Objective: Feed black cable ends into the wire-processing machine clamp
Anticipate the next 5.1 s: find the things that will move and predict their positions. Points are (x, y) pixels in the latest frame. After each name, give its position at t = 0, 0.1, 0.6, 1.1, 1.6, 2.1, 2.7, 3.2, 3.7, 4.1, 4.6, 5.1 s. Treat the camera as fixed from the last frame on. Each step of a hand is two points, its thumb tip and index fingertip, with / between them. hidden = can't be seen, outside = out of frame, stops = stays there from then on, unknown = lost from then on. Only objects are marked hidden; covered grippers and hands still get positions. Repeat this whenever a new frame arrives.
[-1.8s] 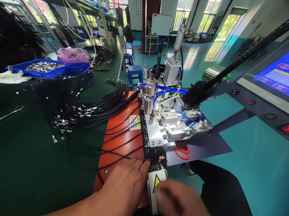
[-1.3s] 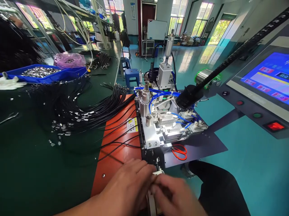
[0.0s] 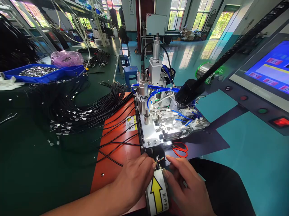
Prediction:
left hand: (154, 165)/(151, 176) (153, 165)/(151, 176) (153, 164)/(150, 175) (152, 165)/(153, 169) (154, 167)/(150, 175) (155, 169)/(154, 175) (154, 167)/(151, 175) (154, 167)/(152, 174) (152, 166)/(155, 168) (148, 166)/(156, 163) stops
right hand: (167, 172)/(165, 158) (168, 172)/(164, 158) (166, 170)/(162, 168) (165, 166)/(160, 166) (169, 163)/(165, 167) (167, 164)/(162, 161) (166, 157)/(163, 164) (163, 159)/(162, 167) (161, 156)/(160, 163) (161, 154)/(160, 160) stops

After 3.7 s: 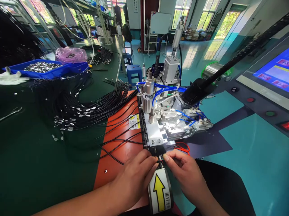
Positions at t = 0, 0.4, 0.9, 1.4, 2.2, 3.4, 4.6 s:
right hand: (164, 155)/(163, 162) (163, 153)/(162, 159) (163, 153)/(162, 160) (164, 153)/(161, 160) (169, 160)/(164, 161) (168, 160)/(165, 158) (168, 160)/(164, 155)

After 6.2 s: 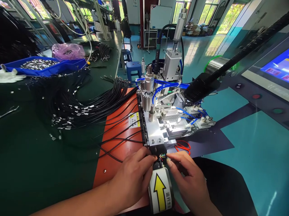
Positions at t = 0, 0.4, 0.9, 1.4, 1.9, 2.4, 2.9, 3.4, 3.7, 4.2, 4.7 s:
right hand: (170, 161)/(166, 158) (168, 161)/(165, 159) (168, 160)/(165, 161) (167, 158)/(164, 160) (167, 158)/(164, 161) (167, 157)/(164, 161) (167, 156)/(164, 160) (168, 152)/(167, 157) (164, 151)/(164, 160) (164, 152)/(163, 160) (164, 157)/(163, 165)

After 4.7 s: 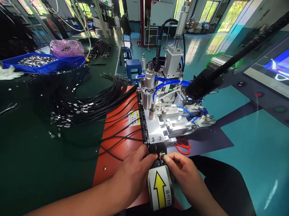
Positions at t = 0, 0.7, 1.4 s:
right hand: (164, 155)/(162, 163) (165, 155)/(164, 162) (167, 153)/(161, 154)

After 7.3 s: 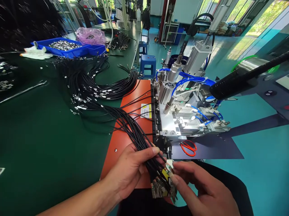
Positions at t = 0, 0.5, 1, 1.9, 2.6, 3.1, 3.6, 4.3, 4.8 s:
left hand: (159, 149)/(159, 152) (159, 148)/(157, 152) (160, 149)/(157, 152) (161, 149)/(155, 152) (159, 149)/(154, 153) (161, 157)/(155, 149) (161, 161)/(156, 148) (168, 158)/(163, 155) (163, 162)/(164, 158)
right hand: (172, 177)/(170, 170) (169, 166)/(167, 180) (170, 166)/(168, 181) (169, 170)/(166, 182) (169, 169)/(165, 180) (179, 161)/(174, 164) (179, 171)/(174, 171) (174, 164)/(171, 183) (184, 164)/(182, 163)

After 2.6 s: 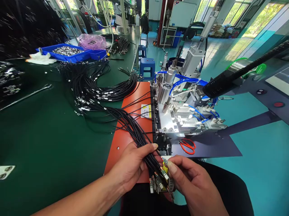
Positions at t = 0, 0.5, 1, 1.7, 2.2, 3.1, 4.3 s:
left hand: (158, 145)/(154, 150) (161, 153)/(156, 146) (161, 156)/(156, 145) (166, 153)/(162, 150) (162, 157)/(163, 153) (167, 152)/(163, 149) (164, 151)/(160, 149)
right hand: (168, 163)/(164, 174) (177, 156)/(174, 160) (178, 165)/(173, 166) (173, 159)/(171, 177) (183, 158)/(180, 159) (176, 184)/(174, 198) (176, 173)/(175, 192)

